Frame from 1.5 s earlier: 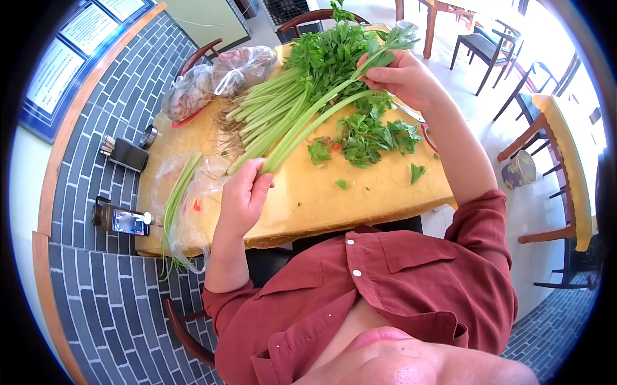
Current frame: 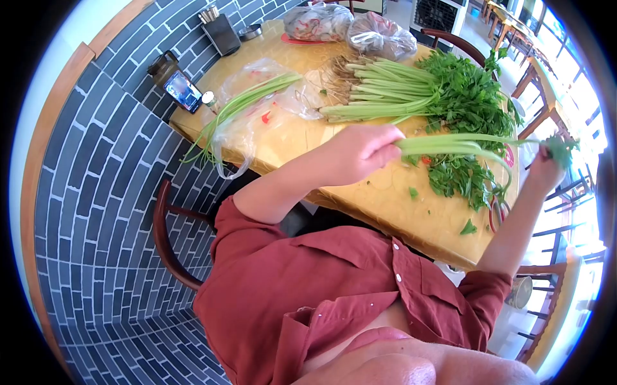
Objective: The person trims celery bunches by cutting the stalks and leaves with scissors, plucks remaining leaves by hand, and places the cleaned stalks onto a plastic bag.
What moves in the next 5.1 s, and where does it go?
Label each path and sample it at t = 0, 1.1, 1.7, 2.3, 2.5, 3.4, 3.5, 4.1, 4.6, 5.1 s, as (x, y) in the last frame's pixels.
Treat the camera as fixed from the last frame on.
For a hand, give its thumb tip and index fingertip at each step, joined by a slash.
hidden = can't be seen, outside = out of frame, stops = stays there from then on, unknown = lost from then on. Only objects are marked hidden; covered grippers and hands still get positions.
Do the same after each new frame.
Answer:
celery plant with long thin stalks: (439, 144) (419, 86) (435, 110) (419, 67) (409, 67) (406, 74) (391, 76) (356, 51) (354, 8) (344, 40)
right hand: (556, 143)/(556, 146) (516, 107)/(516, 93) (535, 105)/(526, 105) (505, 139)/(484, 122) (504, 149)/(484, 135) (503, 135)/(503, 131) (502, 137)/(504, 132) (494, 143)/(491, 121) (485, 134)/(471, 117) (520, 176)/(503, 188)

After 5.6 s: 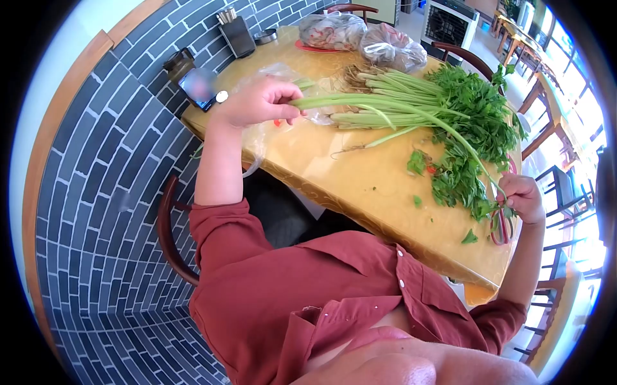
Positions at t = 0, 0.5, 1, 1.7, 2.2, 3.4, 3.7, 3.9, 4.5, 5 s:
celery plant with long thin stalks: (362, 99) (371, 100) (376, 115) (368, 111) (358, 54) (279, 38) (319, 67) (331, 83) (307, 115) (369, 127)
red and grey scissors: (499, 219) (499, 219) (499, 219) (499, 219) (499, 219) (499, 219) (499, 219) (501, 214) (516, 211) (466, 192)
left hand: (295, 116)/(306, 105) (337, 115)/(337, 106) (335, 119)/(336, 105) (340, 116)/(338, 104) (312, 66)/(317, 62) (277, 38)/(294, 33) (315, 59)/(332, 59) (333, 82)/(343, 81) (356, 117)/(354, 107) (384, 129)/(384, 120)
right hand: (506, 204)/(501, 200) (495, 194)/(492, 189) (499, 183)/(499, 179) (519, 162)/(516, 165) (482, 157)/(484, 129) (481, 166)/(486, 145) (505, 217)/(510, 204) (507, 221)/(512, 207) (513, 222)/(513, 206) (469, 198)/(452, 190)

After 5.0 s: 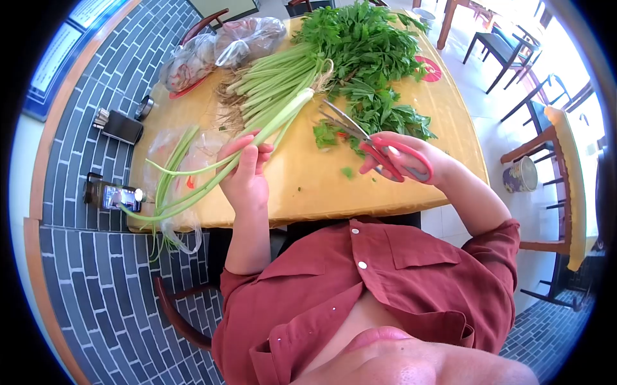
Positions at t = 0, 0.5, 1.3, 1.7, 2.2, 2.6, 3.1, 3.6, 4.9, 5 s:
celery plant with long thin stalks: (236, 157) (275, 157) (292, 159) (297, 157) (305, 153) (311, 155) (312, 156) (261, 159) (160, 188) (162, 184)
red and grey scissors: (376, 146) (378, 140) (394, 153) (400, 156) (412, 157) (412, 154) (410, 153) (410, 146) (404, 135) (404, 134)
left hand: (250, 148)/(246, 138) (279, 150)/(274, 140) (302, 148)/(302, 143) (304, 144)/(304, 140) (306, 143)/(305, 138) (304, 145)/(304, 139) (303, 146)/(303, 139) (268, 137)/(267, 129) (167, 165)/(177, 158) (165, 168)/(176, 160)
right hand: (386, 148)/(366, 147) (377, 136)/(361, 143) (387, 151)/(382, 161) (392, 150)/(383, 161) (411, 144)/(385, 155) (407, 147)/(383, 153) (396, 150)/(382, 155) (412, 132)/(387, 143) (431, 127)/(404, 127) (432, 128)/(404, 127)

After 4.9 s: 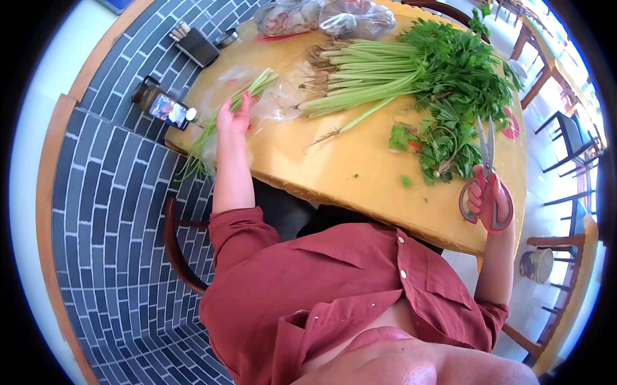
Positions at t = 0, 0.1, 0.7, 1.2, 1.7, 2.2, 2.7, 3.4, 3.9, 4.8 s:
red and grey scissors: (488, 176) (489, 175) (490, 174) (488, 175) (501, 187) (510, 183) (497, 195) stops
celery plant with a curly root: (357, 97) (357, 97) (357, 97) (357, 97) (376, 90) outside (364, 27) (392, 70) (389, 72) (385, 69)
left hand: (232, 98)/(245, 95) (230, 99)/(244, 97) (261, 81)/(263, 72) (283, 69)/(283, 60) (353, 96)/(359, 82) (334, 24)/(330, 2) (334, 67)/(348, 49) (348, 98)/(362, 99) (349, 100)/(365, 102) (339, 95)/(353, 97)
right hand: (499, 179)/(475, 167) (498, 180)/(475, 167) (501, 183)/(478, 166) (499, 181)/(476, 166) (495, 195)/(491, 179) (509, 193)/(517, 179) (503, 172)/(509, 157) (448, 68)/(437, 54) (430, 79)/(424, 78) (436, 135)/(436, 120)

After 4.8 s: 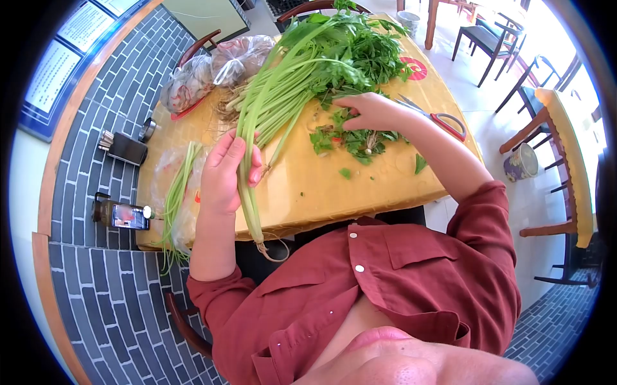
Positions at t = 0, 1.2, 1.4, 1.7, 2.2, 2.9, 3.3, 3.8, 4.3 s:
celery plant with a curly root: (262, 96) (281, 108) (273, 113) (281, 121) (277, 139) (290, 147) (280, 149) (269, 148) (284, 140)
left hand: (239, 138)/(252, 134) (250, 158)/(260, 151) (245, 161)/(252, 151) (251, 163)/(257, 151) (253, 173)/(261, 162) (264, 173)/(270, 160) (252, 176)/(259, 164) (235, 175)/(243, 161) (221, 170)/(231, 154)
right hand: (345, 120)/(339, 108) (363, 81)/(360, 74) (383, 86)/(377, 71) (332, 73)/(321, 56) (332, 88)/(323, 80) (352, 83)/(336, 77) (357, 93)/(355, 100) (382, 105)/(380, 120) (394, 116)/(394, 140)

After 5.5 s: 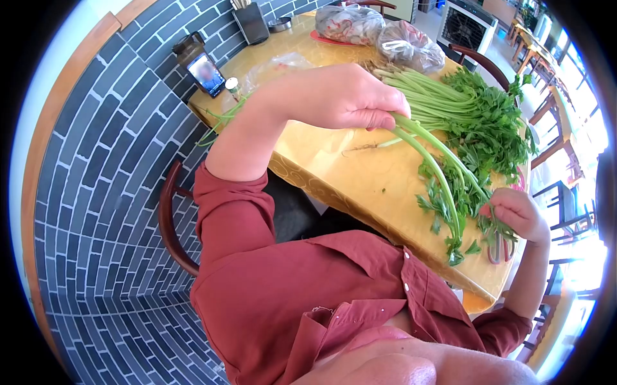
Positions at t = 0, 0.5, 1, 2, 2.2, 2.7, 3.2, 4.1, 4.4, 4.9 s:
celery plant with a curly root: (424, 142) (428, 129) (420, 102) (430, 91) (424, 91) (422, 92) (423, 103) (391, 65) (376, 66) (290, 17)
left hand: (390, 129)/(403, 117) (382, 109)/(398, 98) (369, 84)/(374, 78) (368, 77)/(374, 70) (368, 78)/(373, 71) (370, 82)/(376, 75) (381, 95)/(389, 84) (320, 58)/(331, 56) (325, 67)/(334, 64) (282, 19)/(301, 15)
right hand: (496, 209)/(490, 211) (517, 171)/(514, 178) (541, 154)/(532, 136) (479, 188)/(489, 157) (472, 183)/(476, 162) (485, 180)/(485, 156) (485, 164)/(486, 164) (492, 166)/(487, 158) (499, 157)/(500, 152) (492, 169)/(492, 154)

